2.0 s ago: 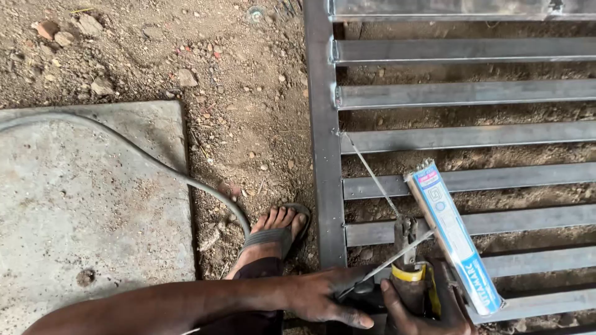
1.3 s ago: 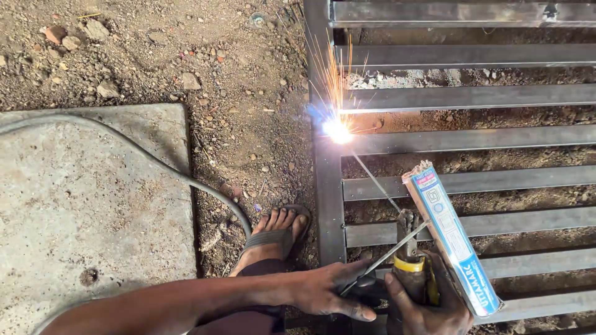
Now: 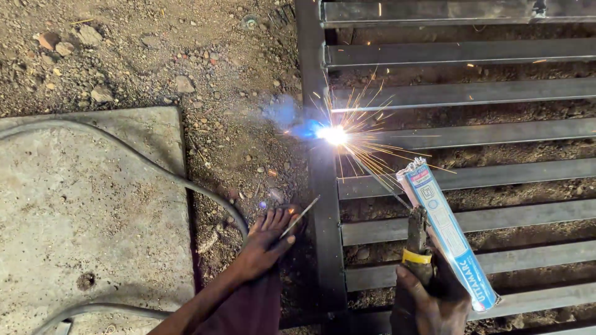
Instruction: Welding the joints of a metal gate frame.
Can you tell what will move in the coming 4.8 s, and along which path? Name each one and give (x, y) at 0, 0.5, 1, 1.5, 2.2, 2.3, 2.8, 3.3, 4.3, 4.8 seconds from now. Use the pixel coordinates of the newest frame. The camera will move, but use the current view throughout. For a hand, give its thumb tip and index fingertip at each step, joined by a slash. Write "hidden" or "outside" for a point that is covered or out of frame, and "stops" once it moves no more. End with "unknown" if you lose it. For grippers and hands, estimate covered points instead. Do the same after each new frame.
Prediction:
left hand: (291, 241)/(293, 214) (291, 241)/(292, 217) (292, 239)/(289, 212) (291, 238)/(291, 213) (291, 241)/(292, 217) (291, 239)/(293, 216) (290, 238)/(290, 216) (290, 241)/(293, 221) (296, 245)/(293, 231) (295, 244)/(292, 232)
right hand: (400, 271)/(430, 242) (408, 272)/(431, 241) (412, 270)/(431, 247) (412, 268)/(433, 244) (403, 270)/(427, 242) (399, 269)/(426, 242) (398, 268)/(426, 241) (398, 270)/(422, 244) (398, 267)/(423, 237) (394, 269)/(420, 245)

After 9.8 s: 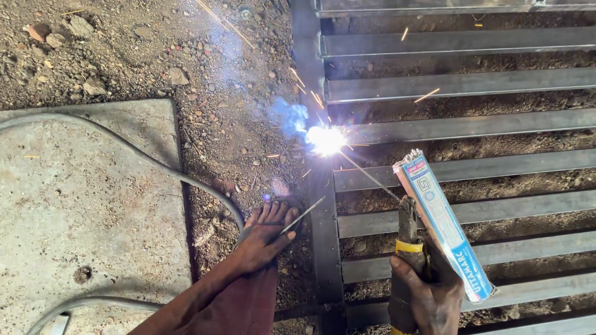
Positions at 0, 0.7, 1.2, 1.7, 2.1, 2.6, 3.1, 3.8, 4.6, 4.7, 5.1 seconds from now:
welding electrode holder with yellow band and rod: (409, 245) (409, 245) (410, 303) (389, 292) (375, 294) (364, 293) stops
left hand: (291, 236)/(292, 221) (291, 236)/(293, 218) (291, 234)/(290, 215) (291, 233)/(291, 210) (293, 231)/(281, 245) (292, 227)/(278, 246) (290, 232)/(289, 219) (292, 231)/(289, 230) (292, 232)/(296, 209) (291, 233)/(289, 228) (292, 230)/(295, 213)
right hand: (396, 261)/(423, 236) (395, 262)/(424, 238) (399, 311)/(426, 286) (371, 309)/(409, 280) (354, 313)/(393, 276) (350, 315)/(392, 282) (352, 320)/(396, 281) (354, 321)/(397, 283) (353, 319)/(390, 284) stops

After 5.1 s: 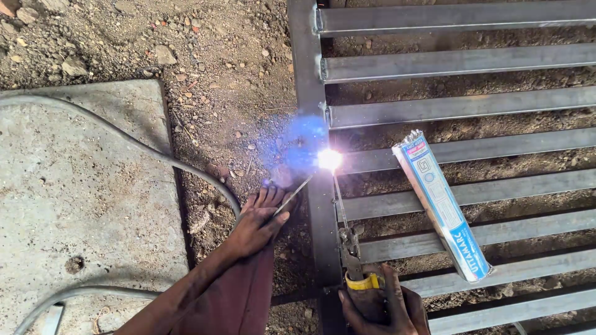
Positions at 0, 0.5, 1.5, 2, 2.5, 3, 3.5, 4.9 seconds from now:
left hand: (286, 216)/(288, 199) (285, 215)/(272, 228) (284, 217)/(279, 215) (282, 217)/(284, 200) (284, 215)/(280, 224) (283, 213)/(277, 208) (282, 213)/(280, 204) (282, 213)/(282, 194)
right hand: (346, 303)/(386, 265) (346, 301)/(389, 264) (347, 301)/(389, 265) (344, 299)/(379, 264) (351, 300)/(385, 266) (352, 301)/(362, 274) (352, 297)/(372, 265) (348, 300)/(385, 262)

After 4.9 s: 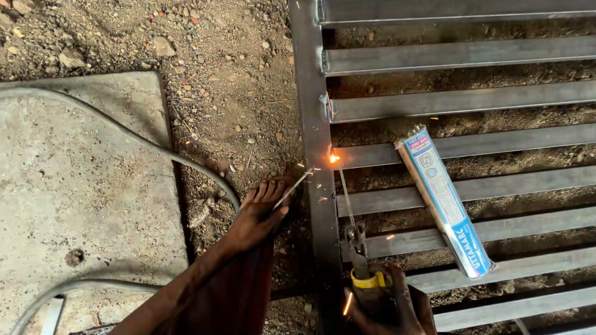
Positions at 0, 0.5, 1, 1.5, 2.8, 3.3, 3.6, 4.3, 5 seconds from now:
left hand: (284, 212)/(284, 192) (284, 208)/(280, 198) (283, 213)/(288, 192) (284, 211)/(284, 193) (284, 210)/(287, 190) (283, 210)/(284, 188) (283, 214)/(278, 212) (284, 211)/(278, 201) (282, 210)/(283, 202)
right hand: (350, 299)/(388, 261) (353, 301)/(348, 282) (351, 299)/(359, 278) (351, 301)/(355, 281) (352, 300)/(345, 286) (350, 302)/(355, 278) (349, 297)/(363, 271) (348, 299)/(374, 271) (352, 302)/(344, 287)

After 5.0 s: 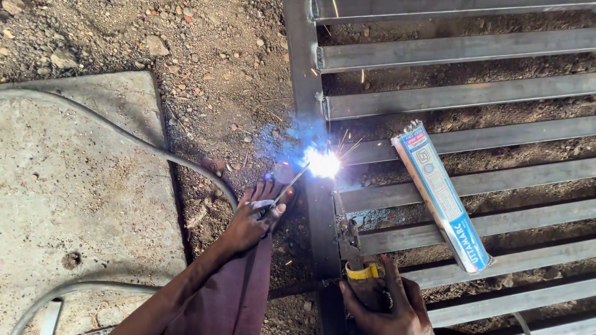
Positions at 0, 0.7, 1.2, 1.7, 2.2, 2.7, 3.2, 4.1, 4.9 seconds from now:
welding electrode holder with yellow band and rod: (359, 269) (366, 268) (507, 279) outside (535, 306) (442, 260) (393, 266) (395, 264) (399, 262)
thin metal tool with black handle: (283, 192) (283, 192) (229, 204) (163, 145) (322, 170) (341, 249) (358, 261) (366, 261) (362, 263)
left hand: (280, 207)/(281, 199) (281, 208)/(278, 185) (233, 223)/(231, 231) (162, 165)/(143, 173) (309, 193)/(297, 194) (346, 283)/(341, 282) (372, 306)/(380, 274) (374, 305)/(382, 277) (374, 305)/(382, 281)
right hand: (351, 299)/(344, 284) (351, 287)/(392, 256) (502, 301)/(496, 279) outside unknown

